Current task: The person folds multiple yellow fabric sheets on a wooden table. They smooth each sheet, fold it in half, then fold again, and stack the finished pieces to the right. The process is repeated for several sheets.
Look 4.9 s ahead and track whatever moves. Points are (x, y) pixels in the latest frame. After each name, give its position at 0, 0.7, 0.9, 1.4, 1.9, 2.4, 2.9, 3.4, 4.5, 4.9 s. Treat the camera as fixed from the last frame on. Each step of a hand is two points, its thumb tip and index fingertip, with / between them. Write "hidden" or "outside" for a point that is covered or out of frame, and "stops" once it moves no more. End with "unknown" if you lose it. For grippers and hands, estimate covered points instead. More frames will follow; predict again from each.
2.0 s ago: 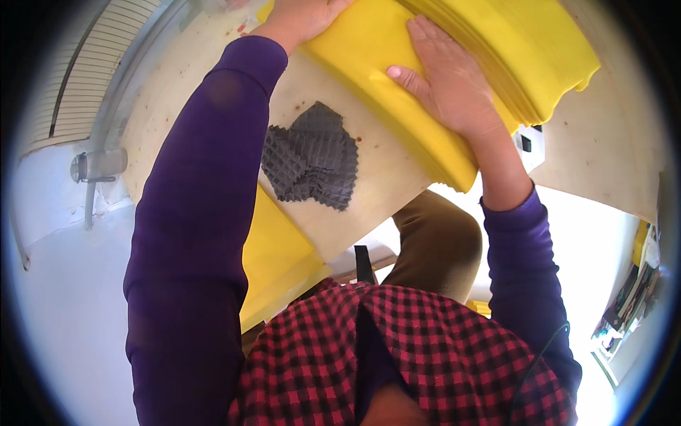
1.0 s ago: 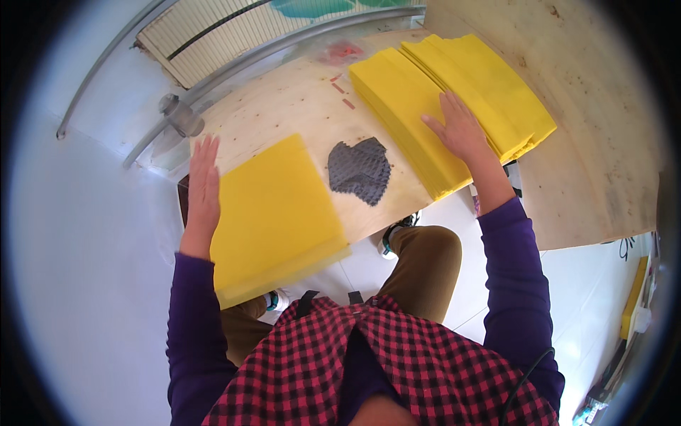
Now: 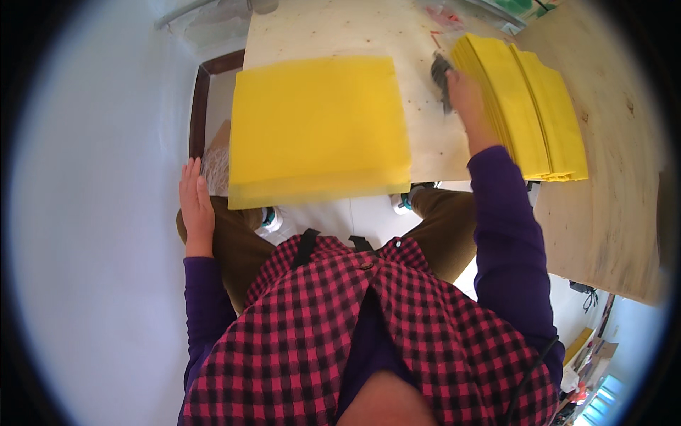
grey checked cloth: (442, 77) (430, 60) stops
left hand: (200, 178)/(198, 159) (240, 133)/(232, 114) (238, 124)/(226, 111) (238, 117)/(234, 118) (235, 109)/(232, 113) (241, 97)/(239, 100) (240, 89)/(238, 92) (236, 88)/(231, 86) (230, 105)/(233, 100) (251, 142)/(251, 134)
right hand: (447, 72)/(452, 79) (395, 87)/(396, 75) (391, 84)/(394, 79) (397, 78)/(399, 77) (400, 69)/(401, 69) (400, 60)/(401, 61) (398, 57)/(399, 57) (398, 61)/(404, 52) (412, 130)/(410, 121) (386, 135)/(386, 130)

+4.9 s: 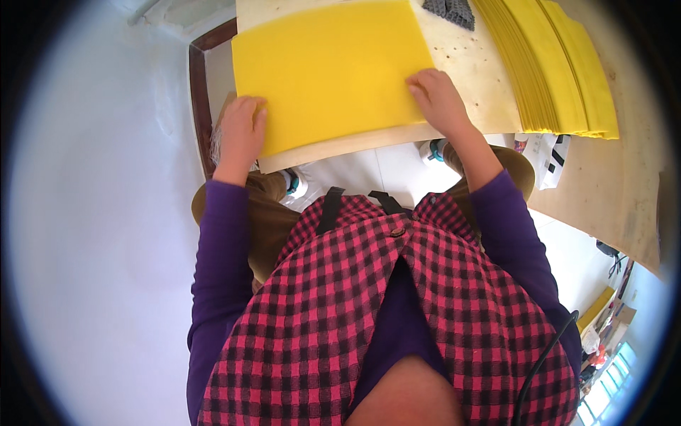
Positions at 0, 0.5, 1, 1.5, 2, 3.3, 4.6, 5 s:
left hand: (263, 110)/(261, 102) (267, 97)/(265, 91) (264, 95)/(261, 92) (271, 91)/(269, 85) (270, 88)/(268, 82) (270, 107)/(271, 100) (249, 124)/(248, 118) (245, 121)/(244, 115)
right hand: (414, 86)/(412, 80) (407, 85)/(407, 77) (407, 78)/(406, 72) (406, 68)/(406, 64) (407, 65)/(406, 60) (419, 75)/(416, 70) (427, 86)/(425, 78) (437, 88)/(434, 78)

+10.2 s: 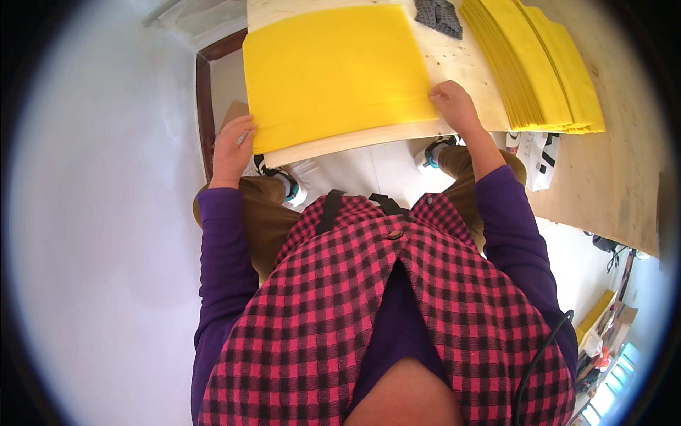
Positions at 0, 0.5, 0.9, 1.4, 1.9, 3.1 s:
left hand: (252, 130)/(252, 125) (227, 113)/(237, 102) (229, 105)/(247, 97) (240, 109)/(242, 96) (329, 103)/(333, 84) (395, 114)/(397, 92)
right hand: (433, 97)/(434, 95) (442, 79)/(439, 69) (440, 69)/(432, 61) (448, 81)/(440, 74) (440, 124)/(439, 114) (444, 119)/(444, 116)

